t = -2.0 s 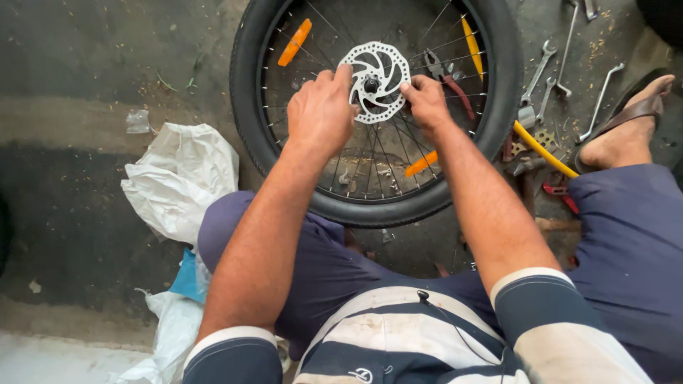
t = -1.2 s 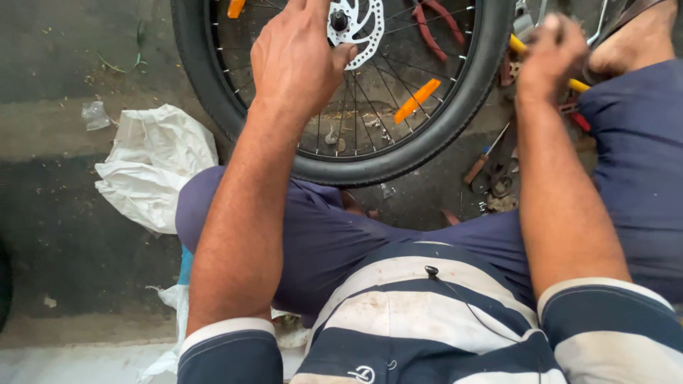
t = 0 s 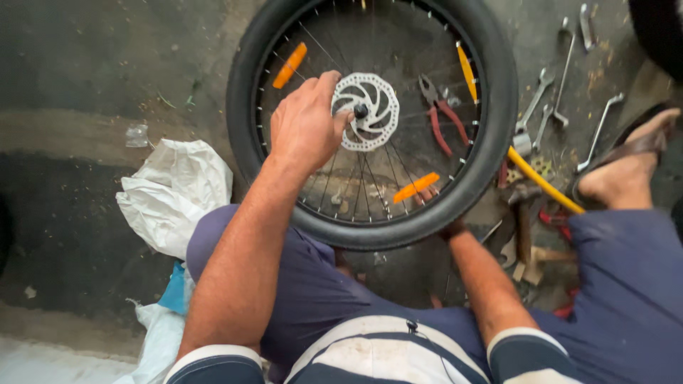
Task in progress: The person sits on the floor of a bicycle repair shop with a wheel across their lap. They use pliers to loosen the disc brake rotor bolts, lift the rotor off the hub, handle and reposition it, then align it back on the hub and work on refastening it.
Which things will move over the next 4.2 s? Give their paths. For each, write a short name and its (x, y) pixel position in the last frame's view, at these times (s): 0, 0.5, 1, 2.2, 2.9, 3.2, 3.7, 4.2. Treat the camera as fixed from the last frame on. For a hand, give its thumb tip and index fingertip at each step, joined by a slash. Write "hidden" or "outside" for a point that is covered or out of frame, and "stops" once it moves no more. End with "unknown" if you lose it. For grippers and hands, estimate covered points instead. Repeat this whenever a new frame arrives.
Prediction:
bicycle wheel with black tire: (370, 113) (360, 117) (352, 149) (352, 149) (352, 149) (352, 149) (350, 123) (351, 110)
silver disc brake rotor: (364, 111) (363, 113) (349, 137) (349, 137) (349, 137) (349, 137) (353, 118) (359, 109)
silver hex key: hidden hidden (469, 167) (457, 205) (448, 213) (447, 220) (436, 183) (408, 144)
left hand: (351, 117)/(338, 80) (365, 127)/(352, 97) (434, 207)/(442, 187) (417, 205)/(429, 194) (414, 209)/(412, 195) (422, 212)/(415, 195) (335, 107)/(314, 101) (337, 120)/(328, 119)
right hand: (414, 203)/(409, 189) (435, 210)/(432, 190) (461, 182)/(465, 177) (456, 211)/(491, 185) (453, 216)/(451, 202) (453, 219)/(433, 210) (437, 180)/(429, 175) (407, 141)/(403, 140)

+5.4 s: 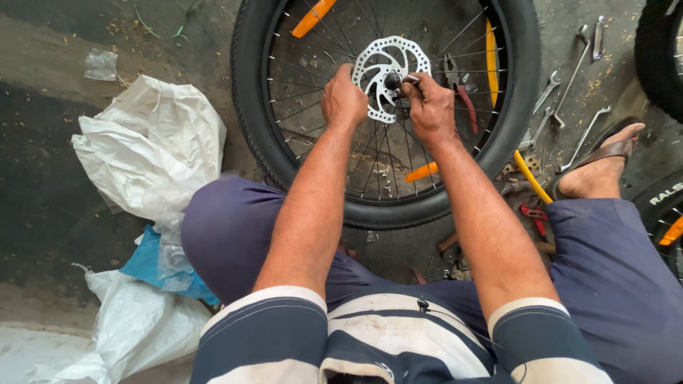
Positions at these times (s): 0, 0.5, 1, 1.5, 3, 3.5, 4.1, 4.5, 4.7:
silver disc brake rotor: (392, 78) (392, 79) (397, 64) (395, 65) stops
silver hex key: (410, 80) (409, 84) (412, 88) (409, 91) (401, 79) (402, 82) (402, 86) (397, 93) hidden
left hand: (354, 86)/(353, 67) (358, 82)/(353, 61) (397, 89)/(399, 77) (397, 94)/(397, 85) (401, 90)/(404, 79) (397, 89)/(398, 79) (398, 102)/(396, 59) (397, 100)/(393, 56) (397, 96)/(395, 51)
right hand: (406, 84)/(406, 78) (399, 85)/(407, 84) (398, 82)/(406, 79) (404, 98)/(416, 81) (403, 71)/(417, 77) (395, 89)/(410, 91) (409, 88)/(421, 79) (405, 97)/(412, 91) (402, 90)/(414, 92)

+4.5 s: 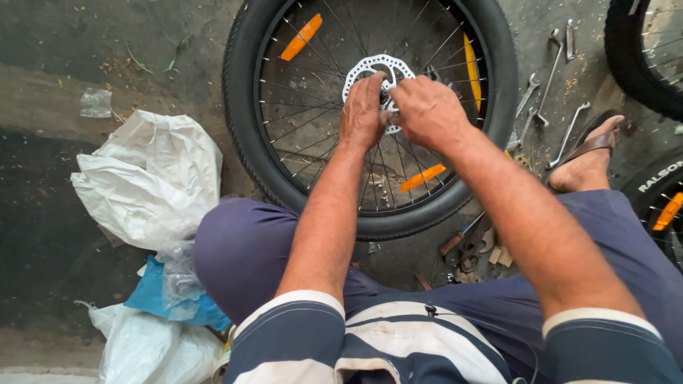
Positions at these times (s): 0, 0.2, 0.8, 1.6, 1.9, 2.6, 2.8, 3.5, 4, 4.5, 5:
bicycle wheel with black tire: (370, 96) (371, 95) (369, 94) (370, 93) (371, 94) (371, 92) (371, 93) (369, 112) (369, 124) (410, 103) (393, 54)
silver disc brake rotor: (381, 83) (382, 83) (383, 83) (385, 83) (383, 79) (382, 88) (384, 92) hidden hidden (431, 97) (388, 57)
silver hex key: (390, 107) hidden hidden hidden hidden (385, 81) hidden hidden hidden hidden hidden
small dark hand tool: hidden hidden hidden hidden hidden hidden hidden hidden hidden (399, 214) (384, 212)
right hand: (397, 110)/(404, 104) (394, 104)/(406, 104) (394, 85)/(405, 92) (399, 114)/(407, 105) (391, 95)/(403, 102) (402, 96)/(399, 88) (408, 85)/(405, 71) (501, 168)/(501, 172) (500, 153)/(496, 146) (387, 213)/(397, 208) (374, 205)/(389, 200)

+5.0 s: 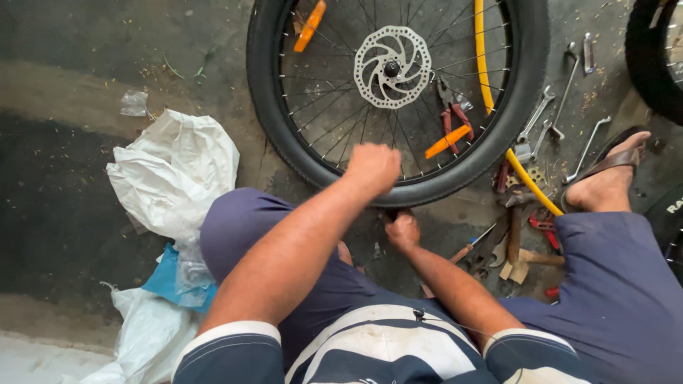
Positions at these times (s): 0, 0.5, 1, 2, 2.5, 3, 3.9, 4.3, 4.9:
bicycle wheel with black tire: (397, 64) (399, 62) (395, 66) (397, 145) (400, 133) stops
silver disc brake rotor: (392, 67) (392, 66) (393, 68) (409, 142) (407, 135) stops
small dark hand tool: (388, 217) (395, 213) (421, 218) (426, 163) (417, 146) (415, 146) (410, 145) hidden hidden
left hand: (390, 166)/(388, 163) (368, 183)/(368, 167) (361, 187)/(356, 174) (385, 198)/(377, 161) (391, 191)/(380, 149) (389, 189)/(380, 148) (387, 176)/(381, 151) stops
right hand: (378, 209)/(394, 205) (390, 203)/(396, 201) (422, 228)/(422, 224) (423, 164)/(421, 155) (413, 149)/(419, 139) (413, 146)/(412, 138) (407, 147)/(418, 147) (410, 147)/(417, 149) (409, 160)/(417, 161)

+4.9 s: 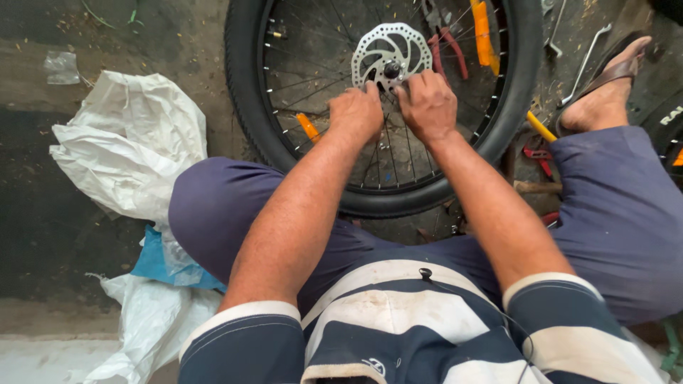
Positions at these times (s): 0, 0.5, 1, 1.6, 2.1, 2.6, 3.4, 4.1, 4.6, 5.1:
silver disc brake rotor: (392, 62) (393, 69) (401, 68) (400, 68) (403, 66) (397, 60) (386, 49) stops
small dark hand tool: hidden hidden hidden hidden hidden (427, 96) (390, 45) hidden hidden hidden
left hand: (373, 112)/(366, 92) (374, 86)/(372, 86) (366, 80)/(363, 72) (365, 81)/(362, 69) (371, 80)/(368, 73) stops
right hand: (397, 92)/(406, 92) (392, 151)/(389, 147) (392, 144)/(389, 137) (396, 144)/(392, 133) (397, 144)/(393, 137) (418, 101)/(417, 91) (390, 47)/(387, 41) (389, 49)/(395, 51) (388, 51)/(395, 52) (380, 50)/(394, 48)

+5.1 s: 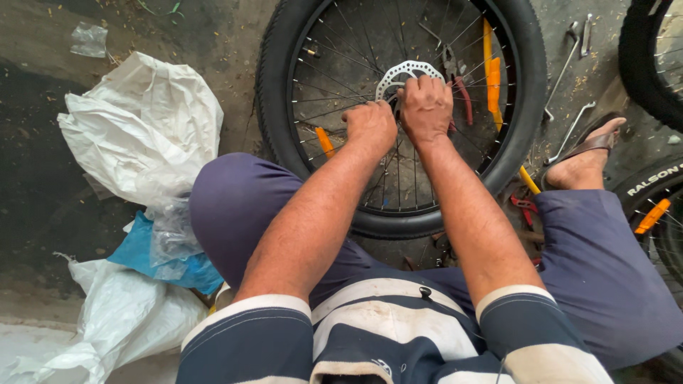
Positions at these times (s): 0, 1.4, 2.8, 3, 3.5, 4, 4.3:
bicycle wheel with black tire: (401, 98) (402, 97) (404, 101) (405, 104) (405, 102) (400, 100) (424, 93)
silver disc brake rotor: (401, 84) (403, 84) (402, 84) (400, 86) (401, 85) (407, 103) (412, 80)
left hand: (384, 116)/(376, 105) (386, 116)/(377, 105) (382, 118)/(376, 108) (383, 119)/(375, 109) (382, 117)/(376, 109) (408, 155)/(405, 150) (398, 250)/(420, 193)
right hand: (398, 88)/(410, 89) (404, 88)/(410, 92) (398, 90)/(410, 91) (401, 92)/(411, 94) (399, 95)/(417, 87) (496, 163)/(484, 173) (544, 153)/(525, 149)

